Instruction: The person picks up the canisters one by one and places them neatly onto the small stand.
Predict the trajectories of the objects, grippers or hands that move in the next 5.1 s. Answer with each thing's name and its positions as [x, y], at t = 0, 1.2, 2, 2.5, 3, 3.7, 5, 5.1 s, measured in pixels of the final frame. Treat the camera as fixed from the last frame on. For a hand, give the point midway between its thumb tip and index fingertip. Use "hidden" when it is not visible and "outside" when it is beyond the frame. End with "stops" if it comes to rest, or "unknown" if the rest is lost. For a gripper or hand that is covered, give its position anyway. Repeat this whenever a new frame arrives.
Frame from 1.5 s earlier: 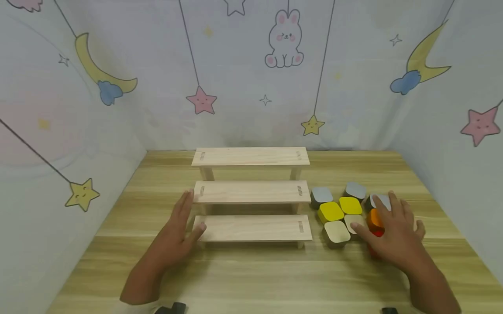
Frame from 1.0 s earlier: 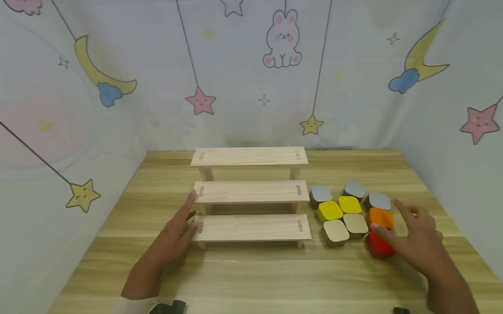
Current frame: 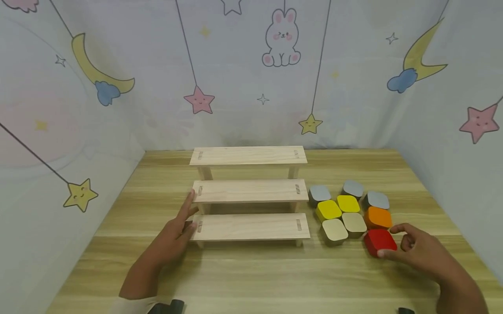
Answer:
red canister: [380, 242] [380, 242] [381, 240] [384, 240] [385, 229] [358, 207] [264, 151] [255, 147]
right hand: [377, 238] [371, 242] [374, 239] [377, 239] [379, 228] [356, 203] [263, 152] [254, 148]

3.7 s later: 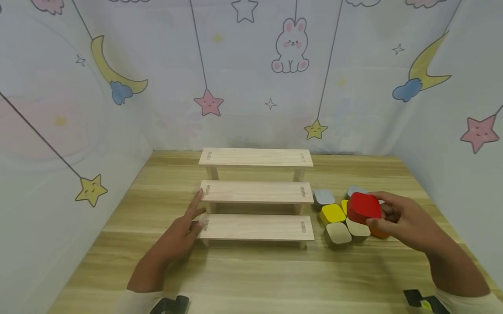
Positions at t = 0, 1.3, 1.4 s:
red canister: [364, 208] [274, 152] [266, 148]
right hand: [360, 207] [270, 154] [262, 150]

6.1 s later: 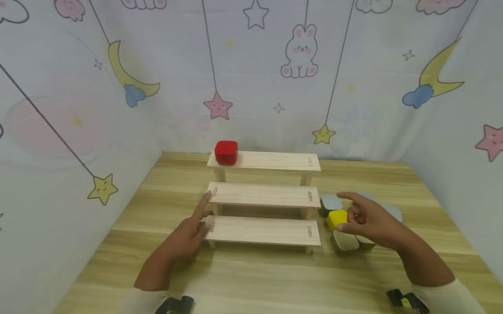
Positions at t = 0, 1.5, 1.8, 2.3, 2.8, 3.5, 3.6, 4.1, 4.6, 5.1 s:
gold canister: [365, 242] [365, 242] [365, 242] [366, 235] [365, 235] [367, 235] [368, 235] [374, 229] [370, 221] [362, 207]
right hand: [329, 208] [360, 231] [359, 232] [360, 232] [360, 231] [362, 230] [363, 231] [369, 226] [368, 219] [361, 205]

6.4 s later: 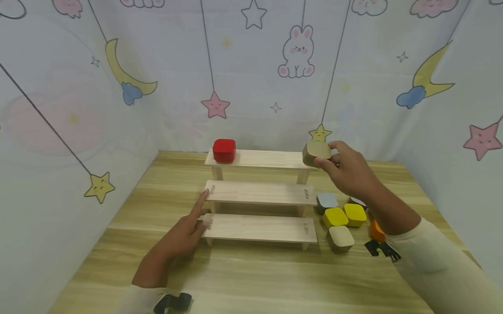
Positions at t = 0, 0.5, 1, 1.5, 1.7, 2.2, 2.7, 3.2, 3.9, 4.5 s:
gold canister: [316, 154] [297, 142] [277, 144] [262, 150] stops
right hand: [314, 154] [295, 142] [275, 144] [261, 150] [259, 151] [260, 152] [260, 154] [270, 155] [297, 173] [316, 193]

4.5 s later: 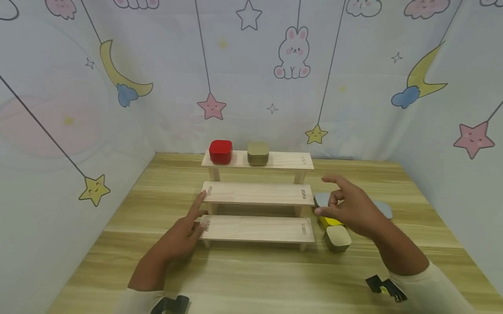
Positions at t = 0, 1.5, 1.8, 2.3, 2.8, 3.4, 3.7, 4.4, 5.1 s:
gold canister: [337, 239] [337, 239] [337, 239] [338, 236] [338, 237] [342, 234] [343, 227] [344, 210] [323, 175]
right hand: [312, 194] [331, 235] [330, 236] [331, 237] [332, 237] [337, 231] [341, 225] [344, 205] [320, 171]

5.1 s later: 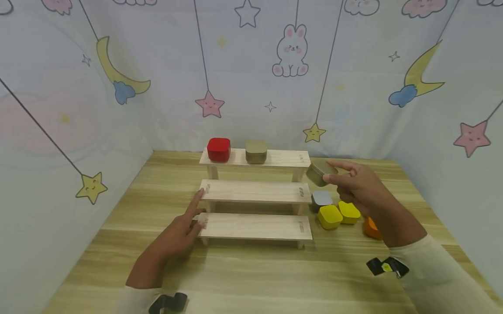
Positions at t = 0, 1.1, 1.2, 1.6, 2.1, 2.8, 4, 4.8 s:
gold canister: [321, 173] [297, 149] [296, 149] [292, 152] stops
right hand: [318, 169] [293, 145] [292, 145] [288, 148] [287, 148] [288, 150] [288, 161] [322, 179]

